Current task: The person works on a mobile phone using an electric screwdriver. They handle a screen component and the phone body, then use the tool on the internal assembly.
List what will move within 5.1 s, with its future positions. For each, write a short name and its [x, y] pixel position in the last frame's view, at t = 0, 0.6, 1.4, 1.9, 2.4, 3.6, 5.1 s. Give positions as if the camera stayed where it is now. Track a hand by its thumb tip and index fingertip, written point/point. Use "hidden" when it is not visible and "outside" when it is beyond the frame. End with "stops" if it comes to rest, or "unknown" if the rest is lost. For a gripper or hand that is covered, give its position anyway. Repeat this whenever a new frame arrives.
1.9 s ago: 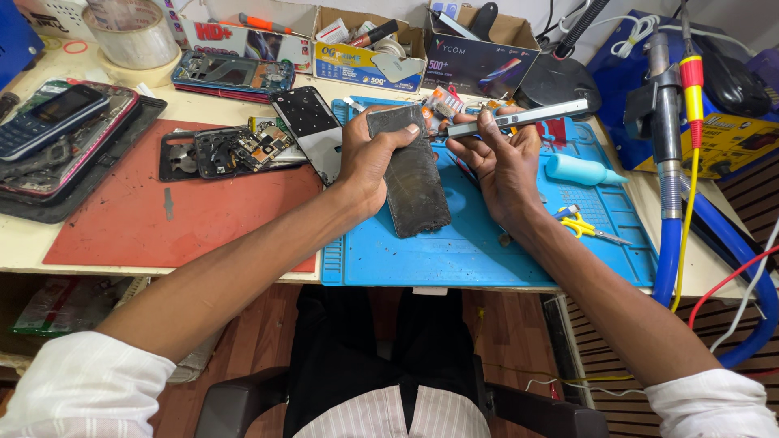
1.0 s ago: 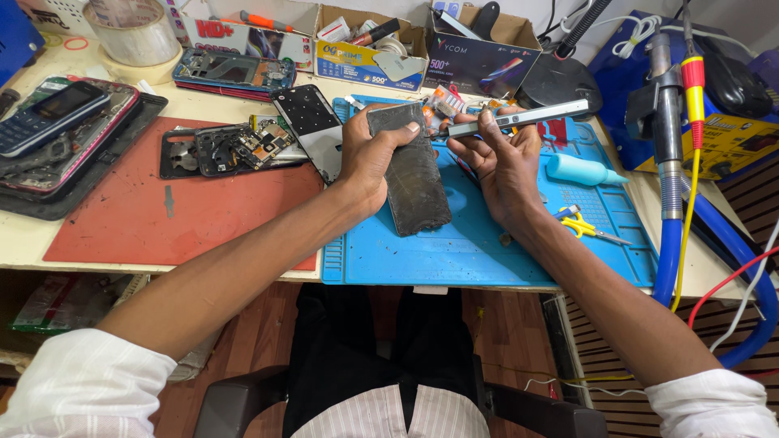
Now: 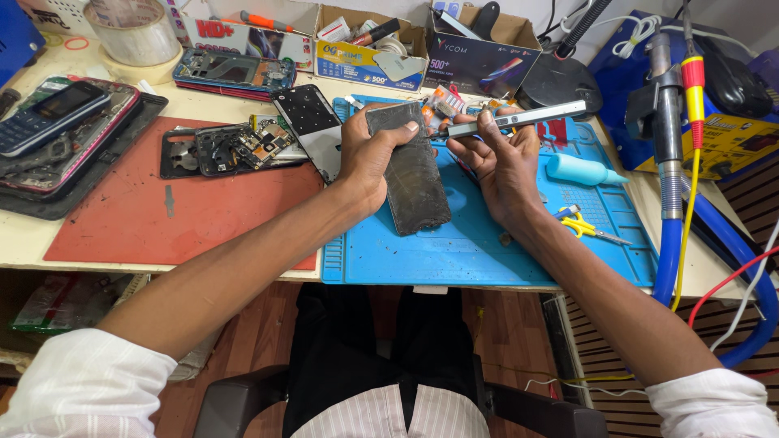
silver electric screwdriver: [514, 118] [513, 118] [511, 119] [511, 119] [511, 120] [510, 120] [526, 101]
left hand: [413, 127]/[408, 111] [414, 127]/[409, 111] [413, 125]/[408, 109] [412, 125]/[407, 109] [412, 126]/[406, 110] [408, 123]/[399, 106] [401, 124]/[392, 100]
right hand: [486, 114]/[496, 112] [487, 114]/[492, 113] [486, 114]/[489, 114] [485, 114]/[489, 114] [486, 114]/[491, 113] [484, 114]/[488, 114] [512, 103]/[505, 107]

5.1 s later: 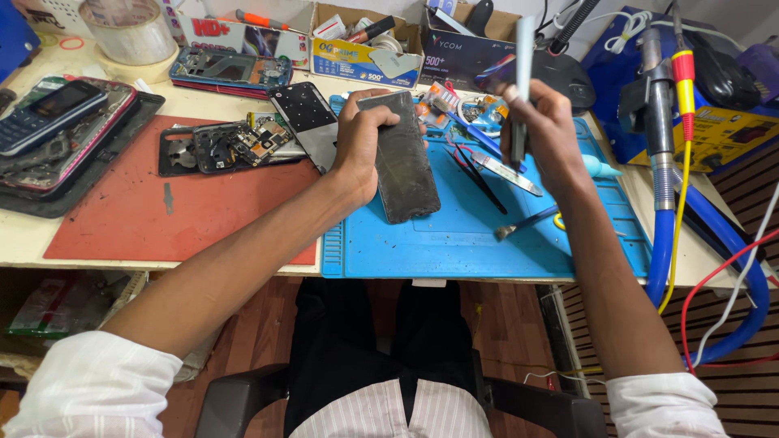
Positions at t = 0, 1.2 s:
black phone screen panel: [400, 158] [416, 194]
silver electric screwdriver: [521, 95] [477, 161]
light blue squeeze bottle: [589, 165] [564, 147]
left hand: [398, 118]/[389, 95] [434, 163]/[437, 141]
right hand: [508, 97]/[500, 101] [545, 129]/[551, 112]

